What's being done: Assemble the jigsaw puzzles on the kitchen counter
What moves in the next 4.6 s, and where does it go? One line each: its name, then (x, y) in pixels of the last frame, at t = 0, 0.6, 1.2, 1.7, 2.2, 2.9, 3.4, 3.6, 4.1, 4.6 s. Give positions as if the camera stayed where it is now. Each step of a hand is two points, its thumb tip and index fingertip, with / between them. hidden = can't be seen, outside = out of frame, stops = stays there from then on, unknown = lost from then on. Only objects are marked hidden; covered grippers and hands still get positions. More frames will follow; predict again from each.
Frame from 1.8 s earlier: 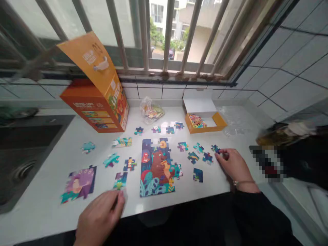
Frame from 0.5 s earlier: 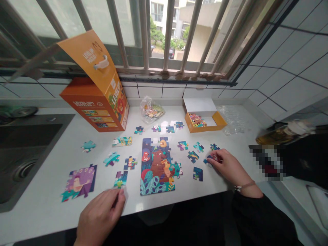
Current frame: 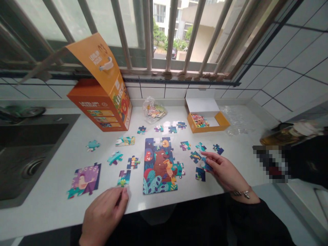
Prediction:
dark blue jigsaw piece: (204, 164) (183, 154) (167, 146) (166, 146) (167, 145) (160, 141) (161, 143) (163, 143) (166, 141) (185, 146)
right hand: (204, 159)/(201, 153) (183, 152)/(184, 144) (170, 144)/(169, 143) (169, 145)/(169, 142) (170, 145)/(168, 142) (164, 139)/(162, 137) (164, 140)/(166, 140) (168, 144)/(165, 135) (168, 142)/(171, 143) (188, 146)/(189, 147)

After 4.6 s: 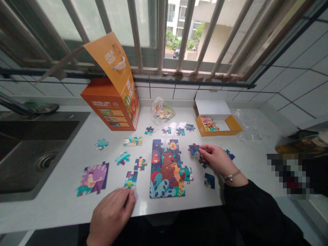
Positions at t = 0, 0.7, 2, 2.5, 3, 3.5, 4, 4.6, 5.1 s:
dark blue jigsaw piece: (194, 150) (213, 141) stops
purple and teal jigsaw piece: hidden (193, 149) (166, 143) (173, 140) (195, 148) (193, 150) stops
right hand: (198, 150)/(198, 151) (218, 143)/(218, 142) (168, 139)/(166, 139) (177, 137)/(173, 136) (198, 145)/(195, 144) (195, 145)/(190, 144) (186, 139)/(184, 138) (169, 133)/(165, 127) (172, 133)/(168, 129)

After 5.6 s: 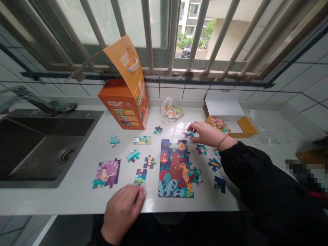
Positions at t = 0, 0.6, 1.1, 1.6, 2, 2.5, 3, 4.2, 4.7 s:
purple, white and teal jigsaw piece: (189, 134) (199, 149) (202, 150) stops
long teal jigsaw piece: (133, 156) (133, 156) (133, 156) (133, 156) (132, 156) (123, 155) (119, 157) stops
small turquoise jigsaw piece: (114, 141) (114, 141) (114, 141) (114, 141) (114, 141) (114, 141) (113, 142) (126, 140) (125, 140)
left hand: (143, 190)/(142, 195) (142, 192)/(141, 198) (142, 192)/(141, 200) (131, 179)/(132, 182) (133, 161)/(129, 156) (123, 156)/(122, 151) (111, 145)/(112, 141) (123, 141)/(121, 140) (123, 138)/(121, 138)
right hand: (192, 138)/(189, 133) (199, 154)/(198, 149) (201, 152)/(202, 150) (231, 179)/(230, 171) (235, 185)/(235, 179) stops

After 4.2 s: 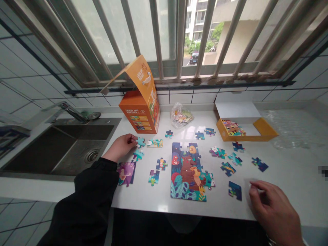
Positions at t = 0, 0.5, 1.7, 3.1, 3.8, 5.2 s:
long teal jigsaw piece: (138, 156) (138, 156) (134, 153) (128, 151) (133, 151) (135, 147)
white, teal and yellow jigsaw strip: (155, 143) (155, 143) (155, 143) (150, 153) stops
left hand: (138, 143)/(136, 142) (138, 141)/(137, 140) (139, 157)/(140, 151) (140, 147)/(142, 148) (142, 146)/(145, 147) (137, 145)/(137, 147)
right hand: (251, 190)/(252, 184) (251, 189)/(251, 184) (167, 153)/(166, 149) (155, 157)/(153, 151) stops

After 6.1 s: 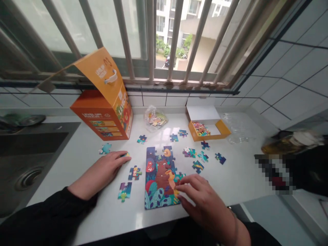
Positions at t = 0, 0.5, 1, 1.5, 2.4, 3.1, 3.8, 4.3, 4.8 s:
purple, white and teal jigsaw piece: (187, 152) (187, 152) (189, 152) (188, 150) (201, 153) hidden hidden hidden hidden
white, teal and yellow jigsaw strip: (125, 156) (112, 157) stops
teal patterned jigsaw piece: (203, 156) (203, 156) (203, 156) (203, 156) (203, 156) (203, 156) (211, 157) (218, 162) (194, 168)
left hand: (121, 162)/(131, 160) (139, 187)/(148, 178) (160, 217)/(167, 200) stops
right hand: (181, 195)/(176, 190) (205, 193)/(199, 183) (192, 157)/(189, 148) (190, 152)/(188, 148) (205, 158)/(203, 152) (208, 157)/(208, 152) (210, 162)/(215, 156) (214, 165)/(225, 164) (192, 175)/(199, 170)

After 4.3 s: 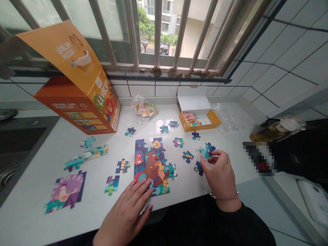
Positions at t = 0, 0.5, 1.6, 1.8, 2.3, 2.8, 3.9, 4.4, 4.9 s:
teal patterned jigsaw piece: (206, 151) (182, 159) (180, 159) (173, 159) (149, 142) (150, 144) (201, 138) (188, 139) (188, 139)
navy and green jigsaw edge piece: (210, 148) (210, 148) (210, 148) (210, 148) (210, 148) (210, 148) (210, 148) (209, 146) (203, 143)
right hand: (202, 155)/(212, 153) (179, 165)/(186, 160) (178, 166)/(185, 162) (172, 164)/(177, 159) (147, 144)/(152, 139) (154, 142)/(154, 140) (204, 135)/(204, 136) (206, 140)/(208, 142) (205, 143)/(206, 143)

